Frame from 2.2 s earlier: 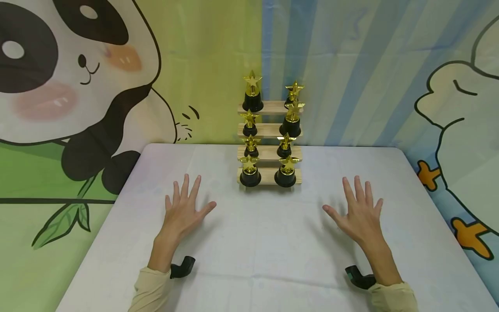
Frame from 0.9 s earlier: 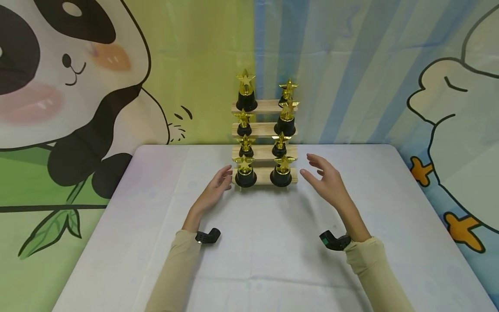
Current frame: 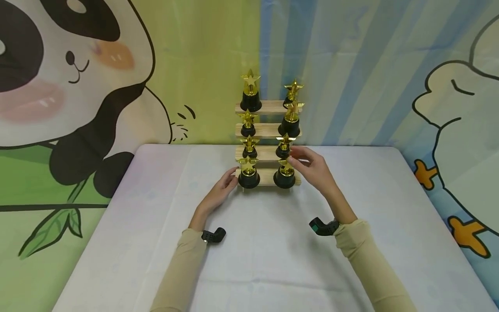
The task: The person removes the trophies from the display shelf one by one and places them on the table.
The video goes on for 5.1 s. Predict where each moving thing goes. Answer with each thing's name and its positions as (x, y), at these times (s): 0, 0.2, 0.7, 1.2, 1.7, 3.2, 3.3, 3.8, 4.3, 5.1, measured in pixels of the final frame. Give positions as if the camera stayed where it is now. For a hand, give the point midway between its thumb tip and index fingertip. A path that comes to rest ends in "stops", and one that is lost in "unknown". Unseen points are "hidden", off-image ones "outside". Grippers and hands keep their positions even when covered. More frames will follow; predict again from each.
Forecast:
large gold star trophy with black base: (285, 173) (285, 174) (285, 174) (285, 175) (284, 178) (240, 208) stops
right hand: (287, 153) (286, 156) (285, 158) (286, 158) (284, 161) (229, 196) (228, 197) (228, 199) (229, 199) (234, 204)

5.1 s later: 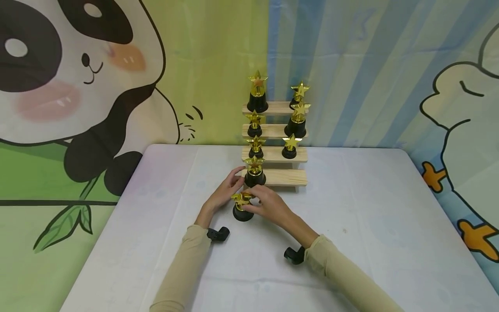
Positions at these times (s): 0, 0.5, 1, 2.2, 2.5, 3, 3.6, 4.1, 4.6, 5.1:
right hand: (240, 203) (259, 203) (270, 189) (266, 165) (260, 159) (252, 157) (249, 159) stops

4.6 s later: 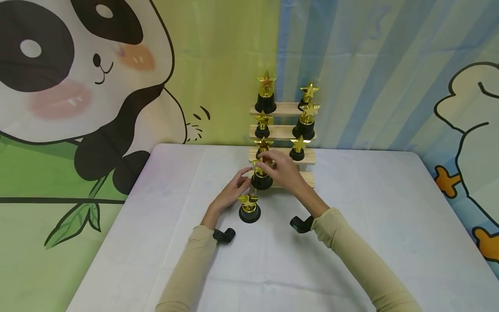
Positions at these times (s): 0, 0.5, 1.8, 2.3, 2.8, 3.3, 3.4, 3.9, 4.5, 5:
large gold star trophy with black base: (262, 176) (262, 176) (263, 179) (267, 182) (274, 188) (275, 191) (276, 192) (277, 199) (279, 207) (279, 211)
right hand: (256, 161) (256, 161) (257, 165) (262, 168) (268, 173) (271, 178) (272, 179) (271, 186) (273, 196) (274, 200)

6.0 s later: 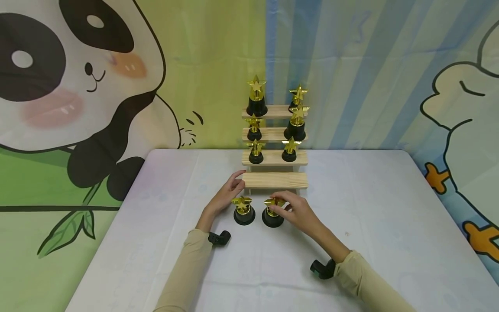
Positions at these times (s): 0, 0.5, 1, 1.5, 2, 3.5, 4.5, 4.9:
right hand: (269, 204) (273, 204) (280, 201) (288, 195) (291, 192) (301, 161) (302, 145) (301, 140)

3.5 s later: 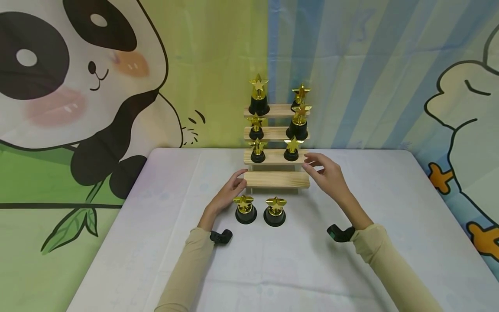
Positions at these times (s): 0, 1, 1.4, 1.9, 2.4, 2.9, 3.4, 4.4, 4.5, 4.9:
right hand: (303, 161) (305, 144) (303, 139) (298, 136) (293, 137) (290, 138) stops

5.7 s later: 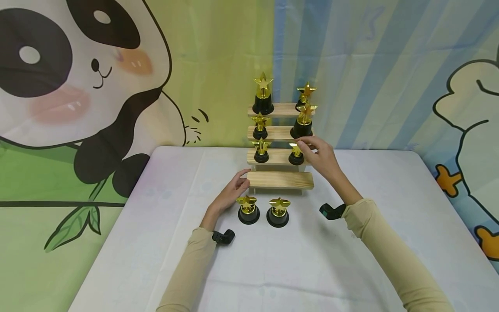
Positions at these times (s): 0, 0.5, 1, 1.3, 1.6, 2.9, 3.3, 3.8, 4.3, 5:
small gold star trophy with black base: (296, 154) (297, 155) (298, 157) (298, 161) (302, 167) (308, 210) (308, 213) stops
right hand: (296, 142) (296, 143) (297, 144) (297, 148) (301, 156) (307, 199) (306, 204) (306, 207) (309, 207) (316, 191)

